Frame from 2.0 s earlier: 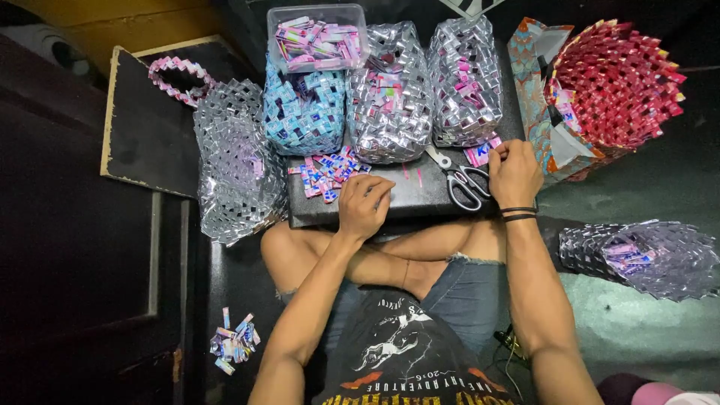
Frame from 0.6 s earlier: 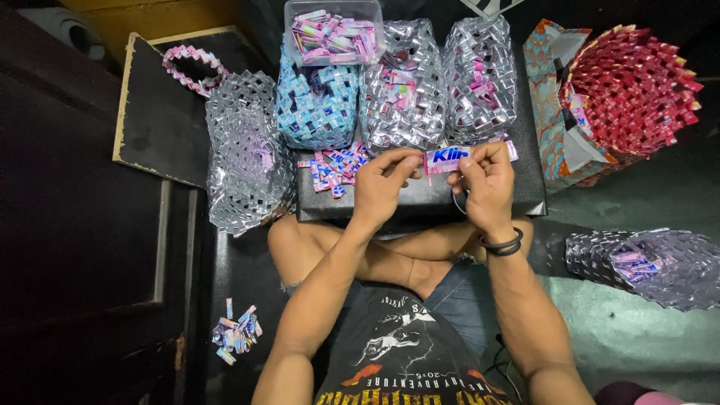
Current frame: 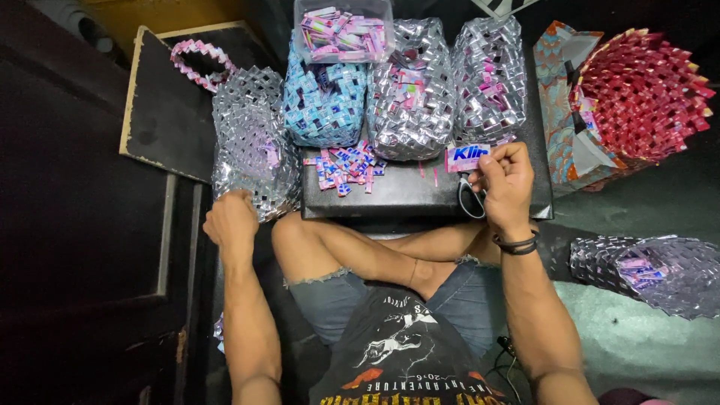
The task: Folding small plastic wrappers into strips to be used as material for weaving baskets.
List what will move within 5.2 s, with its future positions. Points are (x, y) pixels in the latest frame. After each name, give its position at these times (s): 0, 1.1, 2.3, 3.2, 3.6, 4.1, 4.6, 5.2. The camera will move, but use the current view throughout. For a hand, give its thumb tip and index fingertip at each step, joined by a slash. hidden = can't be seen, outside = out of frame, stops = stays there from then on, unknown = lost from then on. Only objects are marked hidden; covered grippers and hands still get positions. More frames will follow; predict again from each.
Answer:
pink Klin plastic wrapper: (468, 158) (429, 174) (431, 189) stops
left hand: (245, 201)/(249, 199) (425, 171)/(424, 160) (422, 188)/(427, 189) (426, 183)/(423, 186) (425, 181)/(420, 177) (430, 186)/(427, 177) stops
right hand: (487, 157)/(496, 159) (430, 183)/(436, 169) (429, 190)/(427, 187) (430, 188)/(428, 189) stops

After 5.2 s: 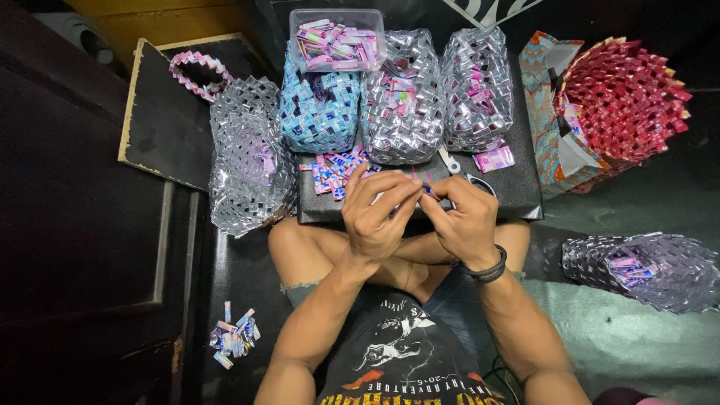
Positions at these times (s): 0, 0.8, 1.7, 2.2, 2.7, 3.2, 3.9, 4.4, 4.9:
pink Klin plastic wrapper: (426, 190) (420, 190) (412, 194) (400, 170) (413, 149) (422, 147) (418, 140) (421, 146) (419, 149)
left hand: (422, 187)/(420, 182) (416, 194)/(410, 185) (407, 194)/(402, 195) (391, 178)/(395, 180) (412, 172)/(403, 145) (420, 172)/(412, 150) (416, 161)/(412, 151) (416, 164)/(412, 157) (419, 170)/(409, 165)
right hand: (422, 189)/(423, 195) (424, 192)/(423, 195) (422, 188)/(421, 189) (414, 181)/(416, 175) (426, 158)/(429, 143) (430, 150)/(430, 159) (422, 161)/(426, 152) (425, 160)/(428, 155) (429, 158)/(430, 159)

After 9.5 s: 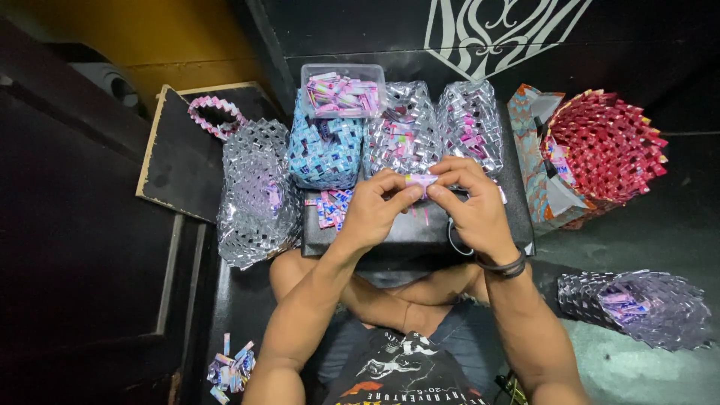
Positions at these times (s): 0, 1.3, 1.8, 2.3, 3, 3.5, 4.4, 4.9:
left hand: (420, 191)/(416, 195) (419, 186)/(415, 181) (427, 190)/(417, 190) (405, 184)/(405, 190) (416, 196)/(413, 193) (421, 202)/(411, 185) (418, 204)/(416, 205) (420, 208)/(417, 208)

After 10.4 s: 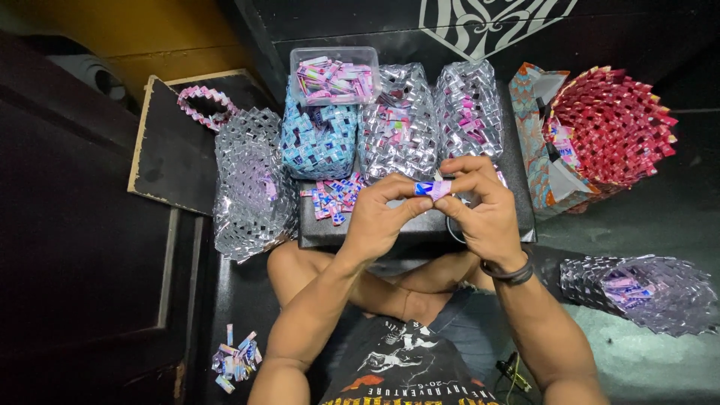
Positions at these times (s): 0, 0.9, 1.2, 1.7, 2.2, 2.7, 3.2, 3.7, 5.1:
pink Klin plastic wrapper: (433, 189) (440, 199) (432, 200) (427, 183) (423, 186) (423, 183) (422, 185) (424, 176) (438, 205)
left hand: (433, 203)/(430, 195) (432, 210)/(436, 207) (421, 206)/(430, 205) (425, 198)/(424, 197) (426, 195)/(424, 191) (426, 196)/(425, 196) (425, 198)/(425, 193) (427, 192)/(419, 185) (425, 201)/(429, 200)
right hand: (433, 200)/(439, 190) (446, 187)/(450, 179) (447, 188)/(449, 184) (442, 188)/(443, 187) (435, 192)/(439, 188) (433, 195)/(437, 189) (429, 195)/(434, 189) (434, 187)/(438, 179) (452, 201)/(445, 200)

